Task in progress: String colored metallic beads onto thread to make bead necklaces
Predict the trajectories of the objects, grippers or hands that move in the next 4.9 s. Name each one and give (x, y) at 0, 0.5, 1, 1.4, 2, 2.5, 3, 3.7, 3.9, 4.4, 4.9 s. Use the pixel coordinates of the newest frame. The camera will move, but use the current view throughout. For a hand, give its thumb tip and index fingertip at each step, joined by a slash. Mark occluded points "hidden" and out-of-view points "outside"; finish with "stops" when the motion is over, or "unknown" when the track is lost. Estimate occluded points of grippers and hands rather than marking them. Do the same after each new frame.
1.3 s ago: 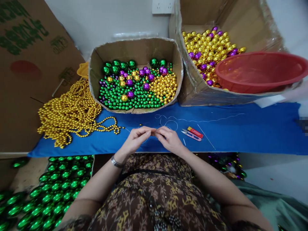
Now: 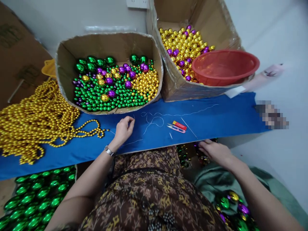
long gold bead chain: (36, 122) (33, 125) (54, 122) (35, 121) (32, 123) (31, 121) (30, 122) (28, 123) stops
left hand: (133, 120)/(134, 121) (132, 119)/(130, 122) (140, 119)/(137, 120) (138, 120)/(136, 122) (140, 120)/(139, 122) (140, 123)/(139, 125) (141, 124)/(140, 127) (142, 127)/(142, 128) (141, 126)/(141, 128) (143, 126)/(142, 130) (141, 127)/(143, 127)
right hand: (198, 146)/(198, 147) (140, 141)/(141, 139) (196, 151)/(195, 150) (150, 129)/(147, 127) (147, 123)/(148, 120) (139, 128)/(142, 122) (143, 122)/(143, 124) (144, 133)/(141, 132) (145, 130)/(144, 130) (146, 122)/(142, 120) (144, 126)/(143, 125)

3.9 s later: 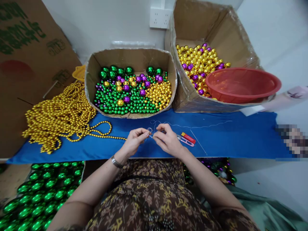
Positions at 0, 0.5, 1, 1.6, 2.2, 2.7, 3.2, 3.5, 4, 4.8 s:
long gold bead chain: (59, 117) (59, 117) (58, 118) (56, 118) (51, 120) (59, 122) (85, 118) (84, 120) (68, 119) (63, 119)
short gold bead strand: hidden hidden hidden hidden hidden (160, 144) (148, 149) (148, 148) (152, 149) (154, 133)
left hand: (151, 132)/(151, 134) (153, 134)/(152, 137) (151, 134)/(153, 134) (151, 133)/(152, 133) (146, 139)/(148, 137) (132, 149)/(132, 149) (119, 149)/(120, 148) (120, 149)/(121, 149) (121, 149)/(121, 148) (131, 136)/(131, 137)
right hand: (155, 137)/(153, 137) (156, 130)/(153, 127) (154, 133)/(152, 132) (174, 118)/(174, 119) (155, 133)/(154, 137) (189, 141)/(191, 142) (181, 145)/(182, 147) (180, 145)/(182, 146) (180, 146)/(183, 147) (159, 133)/(156, 125)

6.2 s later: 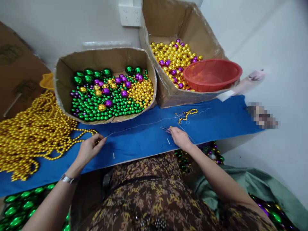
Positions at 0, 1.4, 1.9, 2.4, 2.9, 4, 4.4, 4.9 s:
long gold bead chain: (34, 135) (42, 131) (56, 133) stops
short gold bead strand: (188, 114) (188, 114) (170, 126) (176, 122) (177, 122) (171, 125) stops
pink thread snips: (167, 130) (170, 116) (211, 106) (240, 154) (206, 144) (194, 162) (203, 133) (203, 133)
long beading needle: (187, 134) (187, 134) (187, 134) (187, 134) (187, 134) (187, 134) (187, 134) (184, 126)
left hand: (106, 139)/(103, 142) (116, 130)/(113, 129) (177, 119)/(181, 122) (184, 133)/(182, 135) (186, 133)/(185, 134) (174, 124)/(170, 125) (172, 125)/(168, 126) (167, 129)/(164, 131)
right hand: (170, 131)/(167, 130) (169, 119)/(168, 118) (187, 108)/(185, 105) (230, 155)/(212, 147) (195, 142)/(192, 137) (192, 160)/(192, 158) (197, 134)/(198, 130) (191, 136)/(188, 134)

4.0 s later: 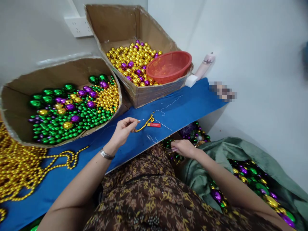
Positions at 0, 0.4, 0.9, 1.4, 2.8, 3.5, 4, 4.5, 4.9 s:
short gold bead strand: (146, 123) (146, 123) (143, 123) (140, 123) (138, 123) (138, 122) (133, 120) (123, 116) (134, 116)
pink thread snips: (171, 150) (172, 122) stops
long beading needle: (164, 126) (164, 126) (158, 120) (154, 125) (140, 149) (139, 144) (145, 93) (146, 29) outside
left hand: (139, 122)/(138, 124) (137, 123)/(136, 125) (133, 128)/(133, 131) (129, 132)/(131, 132) (130, 133)/(131, 131) (130, 132)/(132, 132) (127, 86)/(128, 89) unknown
right hand: (174, 149)/(173, 147) (172, 124)/(173, 120) (167, 127)/(165, 126) (145, 130)/(148, 129) (138, 137)/(133, 137) (136, 139)/(133, 139) (137, 93)/(138, 91) outside (131, 16)/(137, 29)

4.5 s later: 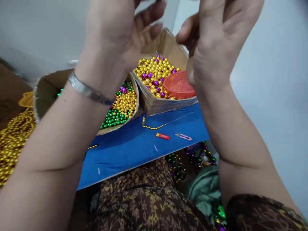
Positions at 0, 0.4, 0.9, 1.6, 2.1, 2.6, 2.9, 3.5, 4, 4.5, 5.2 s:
short gold bead strand: (151, 127) (155, 126) (159, 118) (151, 119) stops
long beading needle: (195, 68) (201, 26) (188, 35) (141, 120) (129, 125) (129, 124) (129, 125) (127, 127) (125, 127) stops
small green bead: hidden hidden hidden hidden (111, 116) (111, 116) (112, 116) (131, 128) stops
large gold bead: hidden hidden hidden (84, 121) (84, 121) (84, 121) (84, 121) (84, 118) (101, 117) (109, 121) (109, 123)
right hand: outside (175, 43)/(176, 53) (178, 42)/(180, 49) (144, 125)/(141, 126) (137, 129)/(134, 128) (138, 129)/(135, 127) (138, 130)/(135, 128) (135, 131)/(132, 130) (135, 132)/(132, 131) stops

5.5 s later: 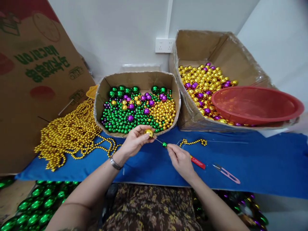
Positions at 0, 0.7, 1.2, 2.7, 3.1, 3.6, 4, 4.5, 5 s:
long beading needle: (159, 141) (159, 136) (162, 134) (158, 137) (159, 137) (159, 135) (158, 134) (165, 145) (163, 150)
large gold bead: (149, 133) (163, 140) (165, 139) (162, 142) (163, 141) (164, 139) (163, 139) (161, 141) (168, 154)
large purple bead: (131, 119) (131, 119) (131, 119) hidden hidden (141, 131) (142, 130) stops
small purple bead: hidden hidden hidden hidden hidden (149, 121) (149, 125) (156, 137) (166, 153)
left hand: (150, 134)/(151, 129) (148, 124)/(151, 122) (128, 117)/(129, 118) (146, 131)/(149, 127) (145, 130)/(150, 128) (150, 121)/(151, 119) (149, 123)/(150, 123) (155, 135)/(155, 131) (160, 149)/(162, 149)
right hand: (169, 148)/(165, 146) (171, 148)/(167, 148) (173, 148)/(170, 148) (171, 151)/(168, 149) (173, 151)/(168, 149) (173, 150)/(169, 148) (173, 150)/(168, 147) (172, 151)/(168, 147) (173, 154)/(169, 146)

